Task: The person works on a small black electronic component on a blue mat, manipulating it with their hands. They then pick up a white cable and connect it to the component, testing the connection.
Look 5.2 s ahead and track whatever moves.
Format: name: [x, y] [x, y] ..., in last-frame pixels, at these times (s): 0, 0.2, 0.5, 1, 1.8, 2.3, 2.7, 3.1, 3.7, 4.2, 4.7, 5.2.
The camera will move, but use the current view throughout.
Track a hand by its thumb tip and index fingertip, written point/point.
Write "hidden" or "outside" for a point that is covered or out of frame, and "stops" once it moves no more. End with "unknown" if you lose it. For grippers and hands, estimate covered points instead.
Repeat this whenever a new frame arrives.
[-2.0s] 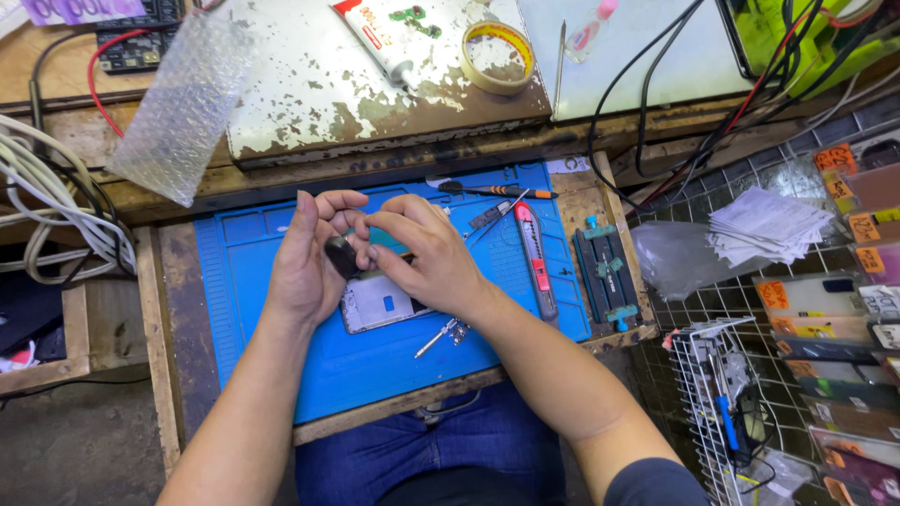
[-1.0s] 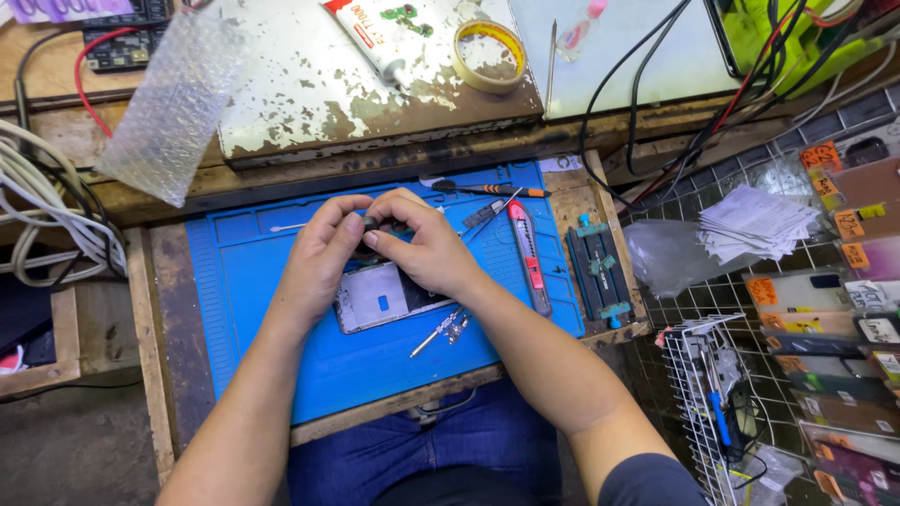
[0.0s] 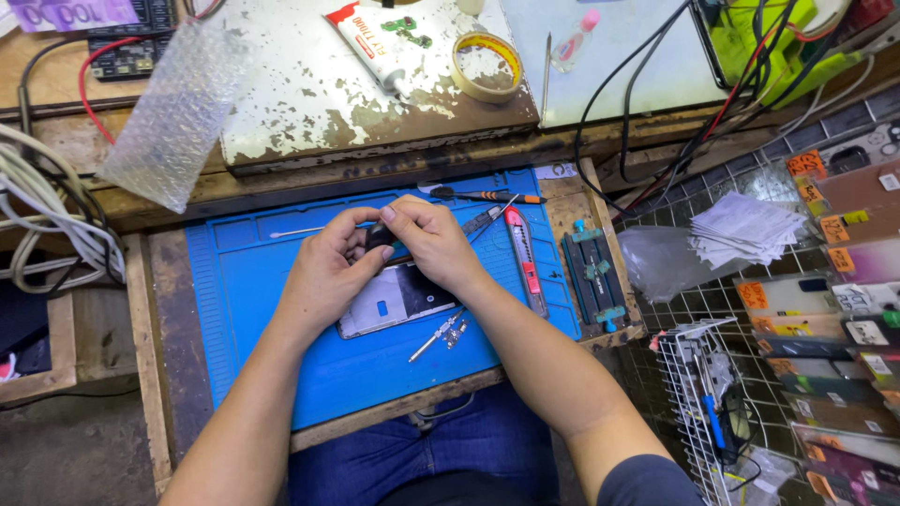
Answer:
left hand: [389, 252]/[383, 221] [385, 244]/[380, 220] [377, 232]/[372, 224] [374, 234]/[357, 230] [377, 244]/[364, 215] [380, 250]/[362, 223] stops
right hand: [384, 210]/[385, 229] [385, 215]/[377, 224] [377, 223]/[370, 232] [381, 230]/[370, 218] [383, 232]/[366, 218] [385, 238]/[363, 220] [389, 241]/[367, 222] [387, 237]/[367, 220] [392, 243]/[366, 219] stops

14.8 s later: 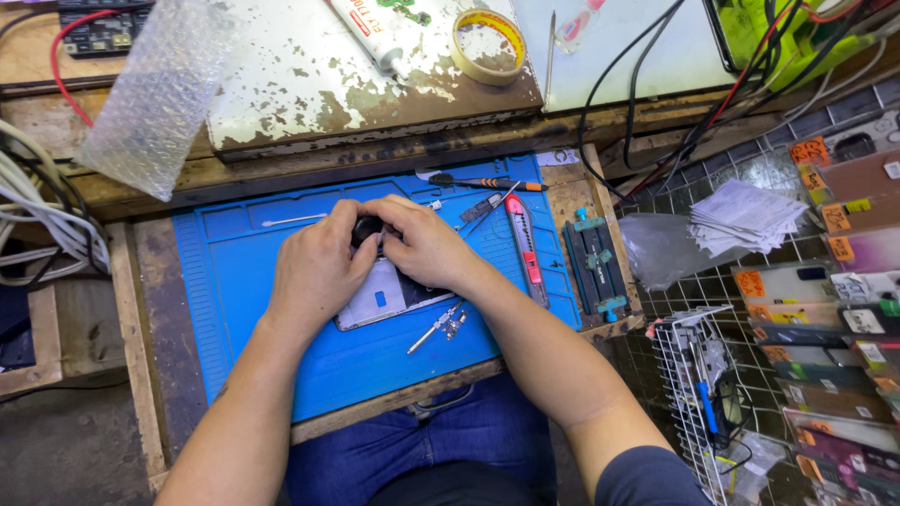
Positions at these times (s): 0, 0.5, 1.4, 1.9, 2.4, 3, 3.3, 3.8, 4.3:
right hand: [388, 240]/[359, 211] [387, 241]/[360, 213] [389, 243]/[362, 213] [389, 240]/[357, 210] [389, 241]/[362, 214] [384, 241]/[357, 214] [384, 239]/[356, 208] [382, 226]/[368, 200] [383, 217]/[370, 190]

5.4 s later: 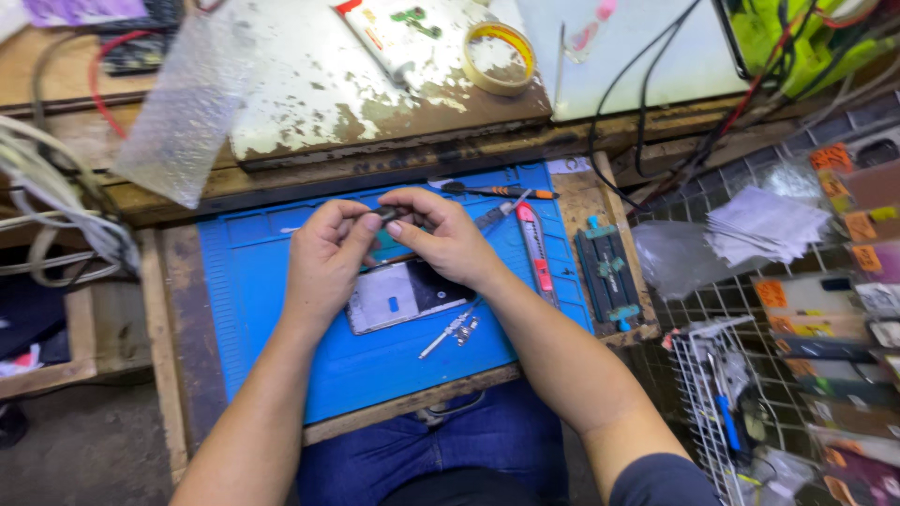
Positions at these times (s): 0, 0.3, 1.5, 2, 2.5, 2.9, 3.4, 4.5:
left hand: [373, 220]/[374, 219] [375, 222]/[366, 209] [387, 230]/[375, 217] [393, 236]/[381, 219] stops

